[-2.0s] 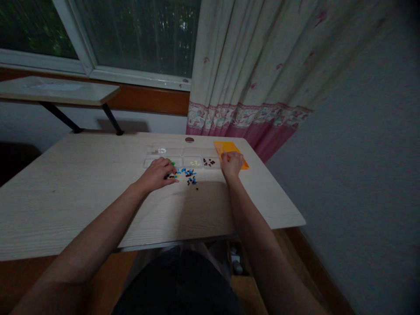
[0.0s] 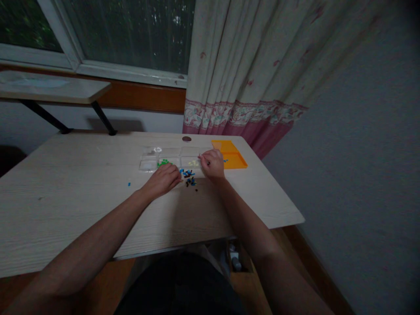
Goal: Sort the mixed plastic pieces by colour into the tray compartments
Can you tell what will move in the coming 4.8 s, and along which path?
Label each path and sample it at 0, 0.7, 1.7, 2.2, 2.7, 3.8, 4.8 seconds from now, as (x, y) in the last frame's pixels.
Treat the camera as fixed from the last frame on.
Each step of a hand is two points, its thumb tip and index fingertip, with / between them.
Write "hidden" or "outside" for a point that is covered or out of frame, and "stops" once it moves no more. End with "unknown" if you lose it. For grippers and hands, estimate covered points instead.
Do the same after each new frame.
small blue plastic piece: (180, 175) (176, 168) (223, 162) hidden hidden (225, 161) (225, 161)
small blue plastic piece: hidden hidden hidden hidden (182, 174) (181, 171) (176, 166)
left hand: (181, 181)/(179, 181) (176, 167)/(175, 172) (176, 169)/(179, 170) (178, 174)/(179, 172) (183, 179)/(185, 174) (180, 171)/(179, 170) (178, 166)/(174, 170)
right hand: (200, 157)/(198, 159) (179, 172)/(177, 170) (226, 157)/(225, 158) (229, 153)/(226, 153) (204, 156)/(202, 155) (186, 167)/(184, 166) (178, 170)/(176, 167)

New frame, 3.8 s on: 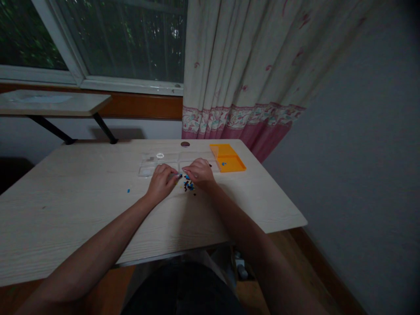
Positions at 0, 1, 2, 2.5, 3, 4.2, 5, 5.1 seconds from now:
small blue plastic piece: (180, 175) (174, 170) (174, 169) (176, 169) (175, 169) (175, 172) (221, 163) (223, 163)
right hand: (185, 171)/(183, 170) (177, 174)/(174, 171) (179, 171)/(175, 170) (181, 171)/(175, 169) (181, 171)/(176, 170) (179, 173)/(175, 172) (223, 159)/(225, 161) (225, 158)/(226, 161)

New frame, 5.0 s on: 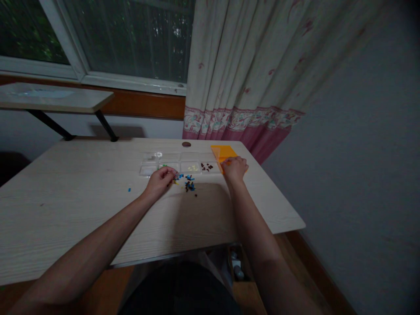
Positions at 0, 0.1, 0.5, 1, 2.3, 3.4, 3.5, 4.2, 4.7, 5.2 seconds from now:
small blue plastic piece: (176, 173) (177, 174) (178, 173) (180, 177) (223, 166) hidden hidden (224, 165) stops
small light-blue plastic piece: (129, 189) (129, 189) (129, 189) (129, 189) (129, 189) hidden hidden hidden (174, 172) (178, 173)
left hand: (178, 172)/(176, 174) (178, 172)/(176, 174) (181, 175)/(178, 175) (182, 177)/(182, 181) (181, 175)/(182, 177) (132, 184)/(127, 189) (136, 185)/(128, 189) (167, 172)/(163, 179) (173, 168)/(171, 177) (172, 171)/(172, 177)
right hand: (224, 161)/(225, 163) (226, 160)/(226, 163) (197, 166)/(194, 164) (183, 178)/(182, 176) (225, 160)/(224, 161) (226, 157)/(224, 157) (225, 157)/(223, 157) (195, 166)/(193, 166) (177, 177)/(175, 174) (179, 174)/(178, 173)

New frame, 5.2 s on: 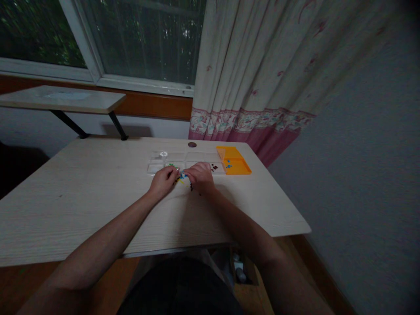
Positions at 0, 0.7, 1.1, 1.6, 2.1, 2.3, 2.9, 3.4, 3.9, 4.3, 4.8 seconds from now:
small light-blue plastic piece: (183, 171) (229, 165) hidden hidden hidden hidden hidden hidden hidden hidden hidden
small blue plastic piece: hidden hidden hidden hidden hidden hidden hidden (183, 175) (184, 174) (188, 173) (214, 156)
left hand: (178, 169)/(178, 176) (177, 171)/(176, 177) (177, 171)/(175, 178) (179, 179)/(180, 176) (186, 183)/(183, 177) (185, 182)/(183, 179) (187, 182)/(184, 181) (183, 175)/(180, 176) (183, 174)/(182, 178) (181, 172)/(181, 176) (183, 181)/(179, 176)
right hand: (185, 173)/(183, 172) (232, 163)/(230, 163) (232, 163)/(231, 163) (223, 160)/(222, 160) (221, 160)/(221, 159) (221, 159)/(220, 159) (205, 164)/(203, 164) (189, 177)/(186, 174) (185, 178)/(184, 177) (189, 174)/(188, 174) (216, 157)/(215, 157)

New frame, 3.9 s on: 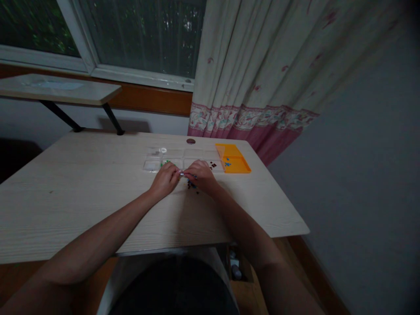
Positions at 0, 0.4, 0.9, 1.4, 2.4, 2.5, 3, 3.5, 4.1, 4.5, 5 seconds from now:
small blue plastic piece: (182, 172) (186, 171) (214, 154) (229, 159) hidden hidden hidden hidden hidden hidden hidden
small blue plastic piece: hidden hidden hidden hidden hidden hidden hidden hidden (176, 169) (177, 171) (201, 159)
left hand: (181, 172)/(180, 176) (179, 170)/(178, 174) (180, 179)/(177, 174) (179, 179)/(178, 178) (172, 174)/(174, 174) (173, 173)/(172, 174) (179, 182)/(176, 178) (180, 180)/(178, 179) (176, 169)/(176, 173) stops
right hand: (183, 176)/(182, 175) (187, 172)/(186, 173) (216, 155)/(214, 155) (235, 156)/(234, 156) (233, 159)/(232, 161) (235, 159)/(234, 160) (210, 155)/(207, 155) (193, 163)/(192, 165) (178, 175)/(177, 169) (178, 173)/(177, 172) (202, 160)/(201, 160)

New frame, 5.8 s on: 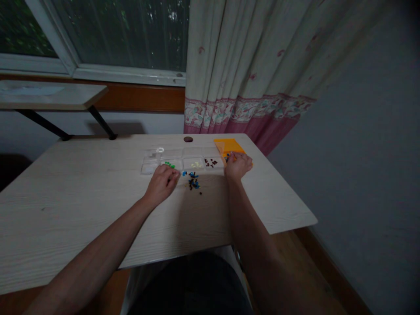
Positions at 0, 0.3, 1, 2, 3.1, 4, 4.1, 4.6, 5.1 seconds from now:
small blue plastic piece: hidden hidden hidden (183, 177) (176, 171) (226, 159) (227, 159) hidden hidden
left hand: (178, 176)/(180, 175) (177, 179)/(179, 173) (179, 181)/(185, 177) (183, 180)/(182, 180) (175, 168)/(174, 174) (170, 166)/(170, 170) (170, 167)/(169, 171) (157, 180)/(158, 180) (161, 186)/(162, 186)
right hand: (234, 154)/(232, 154) (232, 153)/(231, 153) (228, 153)/(227, 152) (226, 152)/(224, 151) (178, 173)/(177, 173) (233, 156)/(231, 156) (233, 155)/(231, 154) (215, 155)/(212, 153) (212, 154)/(210, 153)

